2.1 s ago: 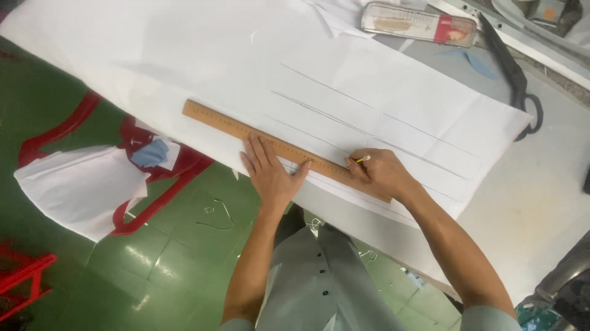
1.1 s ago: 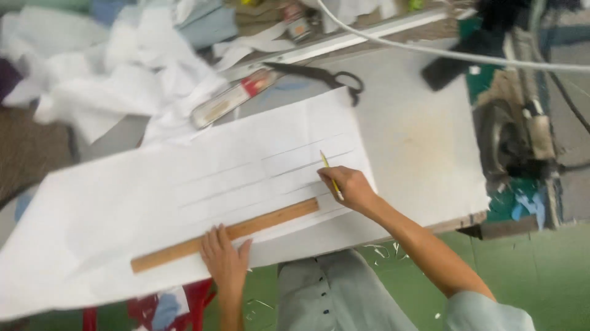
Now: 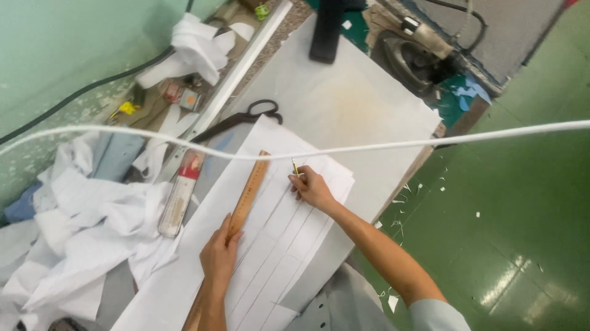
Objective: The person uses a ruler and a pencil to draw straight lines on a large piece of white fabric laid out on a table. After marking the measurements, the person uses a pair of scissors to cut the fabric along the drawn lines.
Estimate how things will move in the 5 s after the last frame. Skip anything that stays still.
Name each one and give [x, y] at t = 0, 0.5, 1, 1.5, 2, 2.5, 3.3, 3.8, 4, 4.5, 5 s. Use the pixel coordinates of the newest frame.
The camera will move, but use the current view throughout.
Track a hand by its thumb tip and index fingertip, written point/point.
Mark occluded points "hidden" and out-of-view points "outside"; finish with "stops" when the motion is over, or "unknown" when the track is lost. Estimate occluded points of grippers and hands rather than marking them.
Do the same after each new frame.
wooden ruler: [227, 241] [169, 251] [184, 194] stops
yellow pencil: [297, 177] [215, 164] [224, 143] stops
large black scissors: [238, 120] [238, 120] [240, 80] [297, 268] [262, 239] [290, 172] [327, 248] [315, 255] [313, 261] [324, 208] [281, 189]
large white fabric with pencil lines: [217, 271] [217, 271] [213, 294] [242, 277] [242, 277] [242, 277] [242, 277] [242, 277] [242, 277] [242, 277] [235, 288]
left hand: [240, 234]/[229, 215] [156, 251]/[156, 249] [220, 254]/[208, 256] [265, 292]/[285, 274] [248, 325]/outside [263, 280]/[240, 306] [290, 307]/[276, 322] [291, 305]/[274, 319] [291, 304]/[275, 318] [285, 298]/[272, 321] [213, 297]/[190, 311]
right hand: [291, 176]/[294, 176] [226, 155]/[218, 149] [255, 79]/[254, 72] [328, 253]/[308, 251] [282, 230]/[268, 222] [317, 174]/[300, 155] [347, 245]/[347, 231] [335, 254]/[339, 233] [329, 260]/[337, 239] [355, 208]/[338, 192] [300, 183]/[278, 171]

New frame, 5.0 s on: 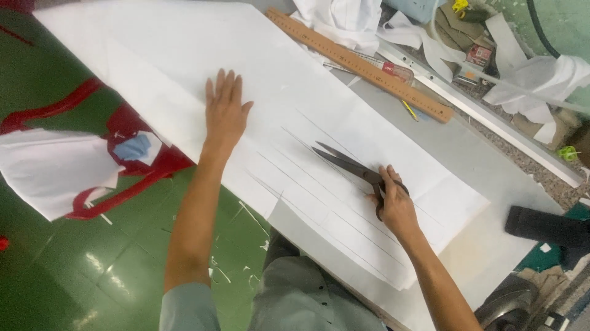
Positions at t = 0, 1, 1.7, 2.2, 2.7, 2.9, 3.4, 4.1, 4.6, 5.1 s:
large black scissors: [363, 173] [343, 153] [391, 200] [410, 243] [430, 287] [418, 274] [415, 269] [418, 268] [402, 245] [404, 246]
large white fabric with pencil lines: [258, 124] [249, 20] [276, 106] [298, 151] [321, 171] stops
left hand: [250, 101]/[239, 77] outside [310, 172]/[296, 151] [341, 231]/[338, 208] [380, 239]/[367, 214] [375, 237]/[367, 215] [374, 237]/[367, 214] [373, 237]/[366, 214] [372, 237]/[359, 213] [373, 239]/[359, 214]
right hand: [368, 193]/[384, 170] [331, 176]/[363, 158] [385, 235]/[400, 212] [420, 281]/[411, 273] [453, 322]/[431, 313] [436, 310]/[421, 302] [431, 303]/[419, 294] [438, 302]/[427, 298] [418, 277]/[408, 271] [418, 278]/[415, 278]

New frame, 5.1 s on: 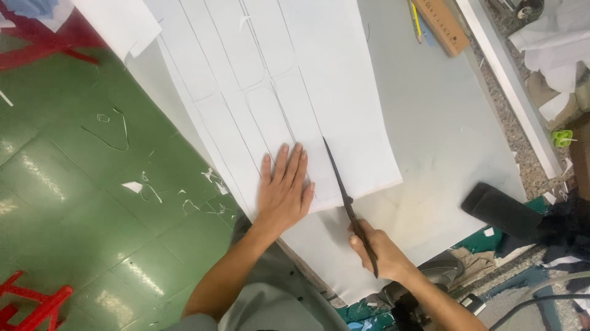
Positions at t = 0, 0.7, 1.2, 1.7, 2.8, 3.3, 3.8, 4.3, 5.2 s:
large black scissors: [348, 200] [337, 169] [338, 172] [329, 144] [326, 144] [319, 129] [320, 128] [304, 93] [302, 80]
left hand: [313, 184]/[305, 150] [296, 121]/[295, 87] [295, 121]/[296, 89] [294, 121]/[288, 85] [274, 93]/[267, 48] [270, 51]/[264, 9] [270, 51]/[264, 10] [267, 48]/[255, 7] [266, 47]/[249, 2]
right hand: [351, 238]/[348, 236] [341, 207]/[335, 203] [339, 206]/[339, 208] [331, 176]/[337, 178] [327, 173]/[332, 181] [321, 163]/[324, 175] [318, 160]/[324, 170] [308, 121]/[316, 147] [306, 103]/[313, 135]

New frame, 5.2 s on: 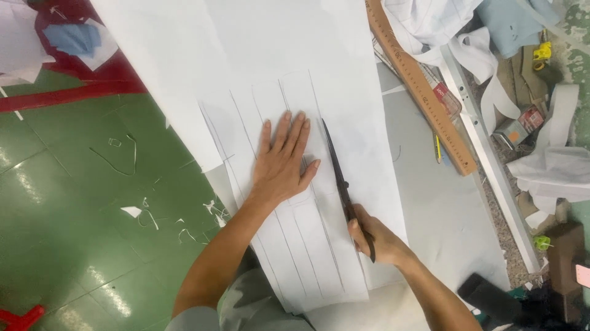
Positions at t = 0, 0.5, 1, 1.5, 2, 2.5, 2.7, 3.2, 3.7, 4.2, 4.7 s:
large black scissors: [343, 185] [334, 159] [335, 160] [331, 137] [372, 195] [393, 245] [397, 238] [270, 282] [253, 232] [256, 212] [272, 198]
large white fabric with pencil lines: [267, 92] [267, 92] [267, 92] [267, 92] [257, 83] [303, 113] [313, 120] [313, 108] stops
left hand: [320, 161]/[309, 122] [319, 161]/[304, 119] [321, 162]/[304, 119] [320, 162]/[303, 118] [334, 160]/[314, 116] [398, 218]/[382, 181] [342, 200]/[351, 180] [316, 147]/[334, 113] [305, 140]/[323, 116] [305, 134]/[322, 114] [305, 134]/[321, 113]
right hand: [349, 214]/[344, 229] [333, 189]/[335, 202] [331, 187]/[336, 202] [324, 164]/[330, 182] [346, 235]/[359, 226] [360, 262]/[379, 257] [368, 254]/[385, 253] [251, 319]/[238, 300] [223, 254]/[218, 249] [220, 222]/[218, 230] [247, 217]/[227, 213]

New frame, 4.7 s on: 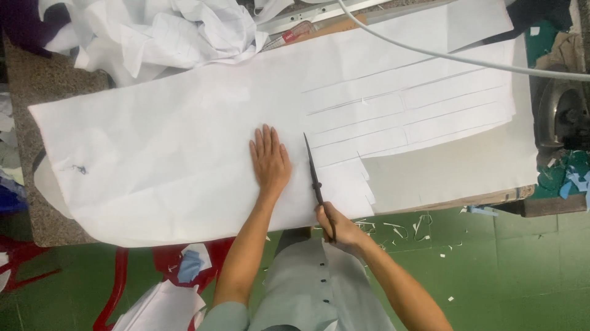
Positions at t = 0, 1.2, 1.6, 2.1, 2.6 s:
large black scissors: [316, 186] [309, 162] [305, 154] [327, 191] [312, 165]
large white fabric with pencil lines: [272, 133] [272, 133] [274, 133] [277, 146] [272, 145]
left hand: [282, 146]/[273, 130] [279, 146]/[272, 130] [283, 151]/[275, 135] [289, 167]/[279, 150] [288, 168]/[280, 152]
right hand: [316, 208]/[316, 221] [314, 178]/[307, 195] [306, 170]/[302, 189] [334, 211]/[330, 224] [308, 184]/[310, 200]

